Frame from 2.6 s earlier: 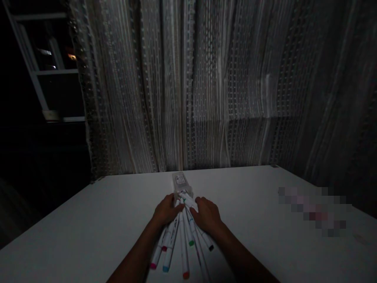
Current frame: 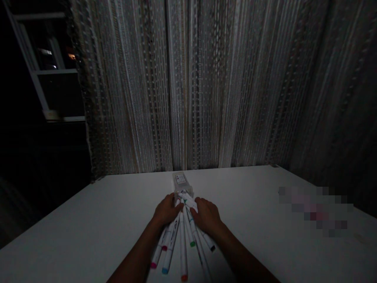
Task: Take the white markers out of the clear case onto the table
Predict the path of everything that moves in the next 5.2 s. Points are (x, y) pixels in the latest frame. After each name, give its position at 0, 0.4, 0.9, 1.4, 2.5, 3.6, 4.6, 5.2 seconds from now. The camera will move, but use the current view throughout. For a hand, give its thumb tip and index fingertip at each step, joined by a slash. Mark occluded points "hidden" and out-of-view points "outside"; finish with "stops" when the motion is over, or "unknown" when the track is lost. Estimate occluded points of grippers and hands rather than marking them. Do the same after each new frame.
left hand: (181, 204)/(177, 194) (181, 205)/(177, 194) (181, 205)/(177, 195) (179, 203)/(175, 192) (176, 197)/(175, 197) (177, 197)/(176, 204) (186, 212)/(189, 207) (182, 201)/(180, 200)

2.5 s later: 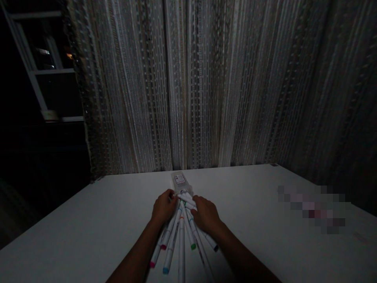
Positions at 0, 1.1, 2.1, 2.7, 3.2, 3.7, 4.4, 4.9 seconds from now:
left hand: (176, 196)/(175, 197) (177, 197)/(175, 203) (186, 211)/(189, 207) (182, 200)/(180, 200) unknown
right hand: (193, 210)/(192, 200) (191, 212)/(192, 203) (192, 212)/(192, 203) (191, 211)/(191, 201) (187, 205)/(186, 202) stops

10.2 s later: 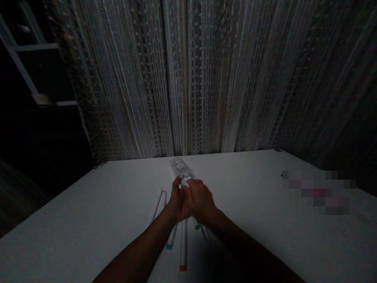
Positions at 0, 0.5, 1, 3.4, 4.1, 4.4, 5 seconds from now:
white marker with green caps: (187, 185) (187, 186) hidden (179, 187) (176, 187) (179, 187) (180, 187)
left hand: (182, 175)/(202, 178) (183, 177)/(201, 180) (190, 178)/(195, 175) (176, 165)/(174, 168) (170, 164)/(172, 170) (174, 165)/(175, 170) (174, 164)/(177, 170)
right hand: (184, 186)/(184, 186) (184, 186)/(183, 186) (189, 184)/(187, 180) (178, 194)/(179, 197) (177, 197)/(175, 193) (180, 194)/(177, 189) (181, 193)/(177, 188)

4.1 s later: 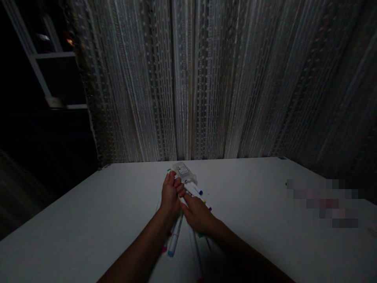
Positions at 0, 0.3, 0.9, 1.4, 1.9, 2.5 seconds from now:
right hand: (180, 203)/(178, 199) (183, 200)/(179, 195) (184, 199)/(180, 194) (184, 199)/(179, 191) (184, 198)/(179, 191) unknown

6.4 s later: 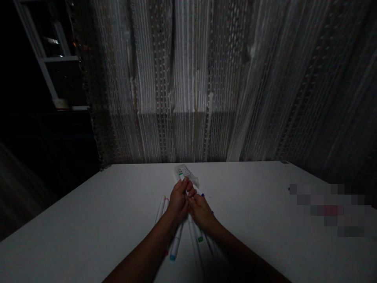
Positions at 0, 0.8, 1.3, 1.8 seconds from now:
white marker with green caps: (188, 196) (189, 196) (189, 196) (197, 205)
left hand: (189, 176)/(187, 183) (191, 176)/(187, 184) (191, 177)/(188, 184) (195, 180)/(194, 187)

